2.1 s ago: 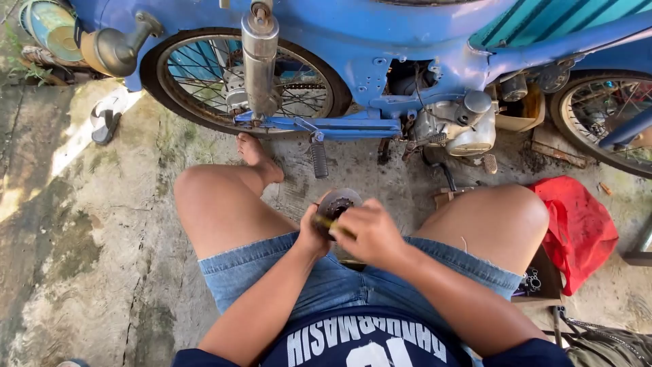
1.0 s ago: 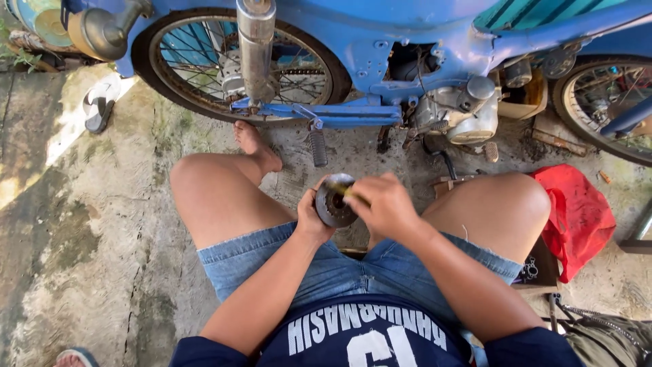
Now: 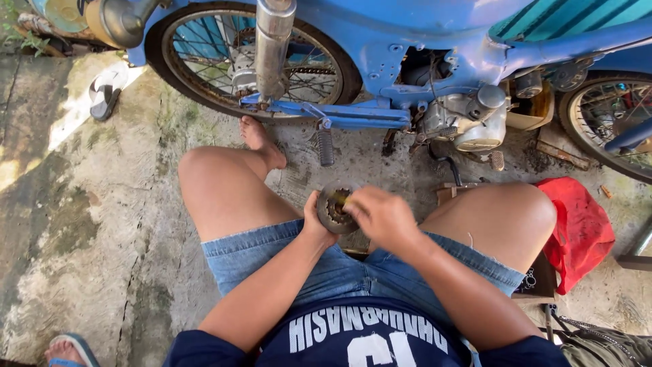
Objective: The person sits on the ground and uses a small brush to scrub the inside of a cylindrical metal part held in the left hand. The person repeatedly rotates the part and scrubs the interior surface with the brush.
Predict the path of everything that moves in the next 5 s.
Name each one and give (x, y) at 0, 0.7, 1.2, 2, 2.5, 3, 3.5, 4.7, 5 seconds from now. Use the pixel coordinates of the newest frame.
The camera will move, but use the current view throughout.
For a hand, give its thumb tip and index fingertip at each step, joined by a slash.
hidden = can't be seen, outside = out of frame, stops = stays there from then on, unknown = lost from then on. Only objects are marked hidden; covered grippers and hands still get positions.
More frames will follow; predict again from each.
small yellow-handled brush: (352, 204) (348, 210) (349, 207) (360, 200) (360, 196) (364, 194) (360, 200) (368, 191) (371, 188)
left hand: (325, 190)/(337, 185) (324, 189)/(332, 187) (324, 188)/(337, 179) (327, 189)/(337, 179) (326, 186)/(337, 179) (327, 187)/(337, 179) (329, 188)/(342, 179) (334, 186)/(341, 198) (338, 183)/(347, 203)
right hand: (345, 205)/(353, 208) (347, 211)/(355, 220) (349, 201)/(358, 209) (356, 203)/(361, 211) (354, 200)/(358, 204) (361, 193)/(367, 204) (356, 198)/(359, 208) (363, 192)/(367, 200) (369, 185)/(372, 196)

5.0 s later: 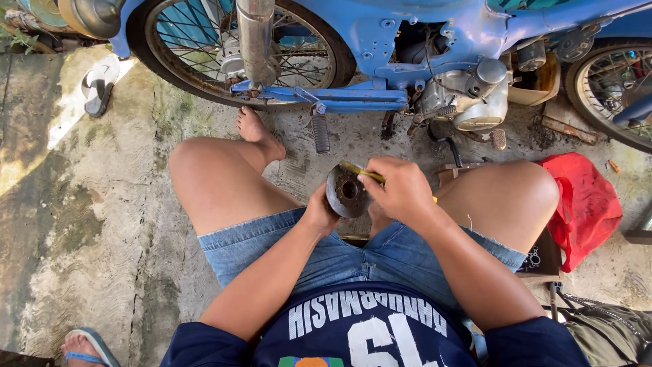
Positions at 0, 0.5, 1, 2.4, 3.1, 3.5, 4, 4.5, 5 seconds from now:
small yellow-handled brush: (368, 174) (368, 171) (357, 189) (349, 201) (359, 187) (351, 191) (358, 180) (358, 181) (362, 178)
left hand: (335, 171)/(345, 190) (334, 176)/(333, 193) (335, 179)/(337, 190) (324, 185)/(343, 185) (320, 183)/(344, 182) (321, 182)/(344, 181) stops
right hand: (365, 172)/(369, 183) (363, 169)/(368, 178) (354, 188)/(358, 196) (346, 200)/(353, 208) (348, 187)/(358, 191) (348, 195)/(357, 198) (356, 178)/(361, 190) (355, 184)/(360, 190) (358, 175)/(363, 184)

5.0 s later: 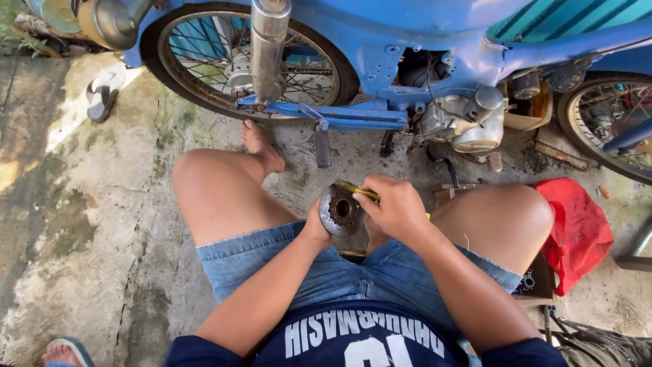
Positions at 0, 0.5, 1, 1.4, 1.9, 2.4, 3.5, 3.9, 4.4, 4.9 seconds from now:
small yellow-handled brush: (364, 193) (357, 199) (353, 207) (359, 195) (368, 190) (364, 188) (364, 192) (356, 202) (354, 202) (353, 206)
left hand: (326, 193)/(344, 191) (327, 195)/(344, 193) (327, 196)/(342, 194) (327, 196)/(341, 194) (339, 194)/(339, 209) (328, 196)/(330, 207) (332, 189)/(335, 200) (331, 192)/(337, 198) (333, 194)/(341, 197) (333, 195)/(344, 194)
right hand: (360, 190)/(365, 199) (354, 203)/(360, 209) (350, 210)/(354, 215) (358, 197)/(363, 204) (363, 185)/(371, 197) (363, 187)/(368, 196) (358, 193)/(364, 200) (350, 208)/(360, 211) stops

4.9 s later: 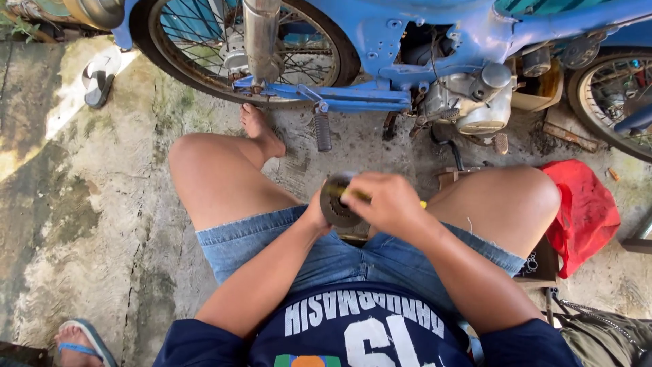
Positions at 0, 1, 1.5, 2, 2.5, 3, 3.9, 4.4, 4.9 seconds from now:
small yellow-handled brush: (352, 194) (367, 180) (368, 175) (346, 202) (354, 186) (360, 174) (367, 173) (341, 204) (351, 184)
left hand: (333, 183)/(344, 182) (333, 185)/(349, 175) (335, 177)/(345, 160) (326, 184)/(335, 161) (330, 172)/(335, 162) (327, 172)/(334, 159) (330, 171)/(340, 163) (321, 166)/(354, 167) (320, 177)/(342, 176)
right hand: (348, 198)/(355, 200) (362, 179)/(368, 185) (362, 177)/(368, 181) (343, 203)/(351, 210) (350, 186)/(358, 195) (356, 175)/(365, 182) (361, 169)/(370, 182) (338, 204)/(349, 216) (345, 189)/(355, 191)

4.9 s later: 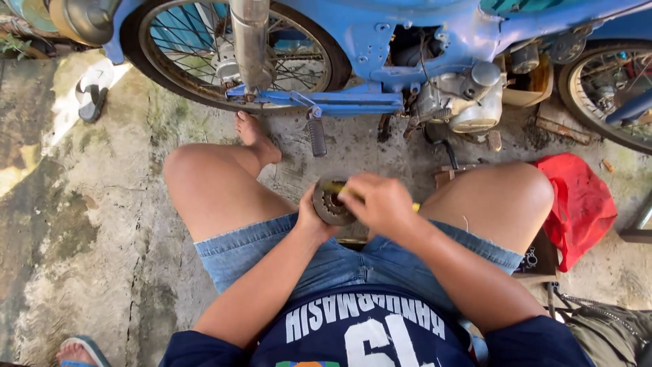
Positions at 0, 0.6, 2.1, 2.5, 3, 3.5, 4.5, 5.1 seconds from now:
small yellow-handled brush: (347, 191) (348, 199) (353, 188) (343, 207) (350, 191) (345, 210) (345, 201) (344, 203)
left hand: (318, 184)/(339, 183) (320, 184)/(335, 179) (317, 187)/(328, 180) (323, 195)/(328, 199) (320, 192)/(324, 198) (319, 189)/(326, 188) (317, 184)/(326, 173) (322, 180)/(334, 173)
right hand: (342, 195)/(352, 197) (341, 203)/(351, 206) (349, 186)/(358, 198) (336, 212)/(346, 214) (346, 189)/(354, 197) (338, 214)/(346, 217) (338, 200)/(347, 209) (336, 206)/(348, 210)

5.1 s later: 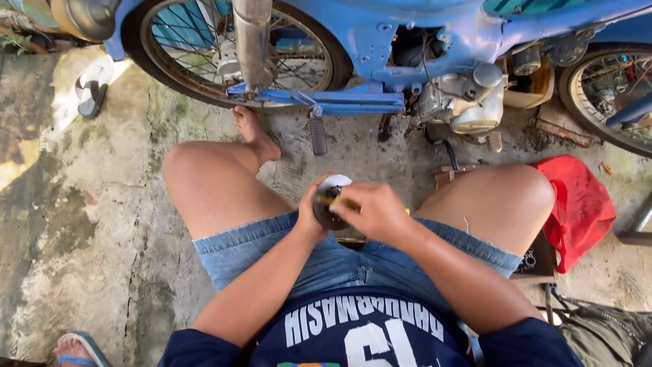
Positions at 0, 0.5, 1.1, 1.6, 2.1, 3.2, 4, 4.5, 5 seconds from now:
small yellow-handled brush: (342, 202) (338, 210) (340, 206) (352, 184) (351, 183) (347, 195) (342, 196) (346, 196) (351, 184)
right hand: (334, 205)/(347, 209) (333, 212)/(343, 220) (335, 207)/(345, 215) (348, 187)/(357, 192) (348, 183)/(362, 193) (347, 197)/(353, 204) (340, 199)/(345, 205) (345, 196)/(349, 204) (349, 182)/(353, 190)

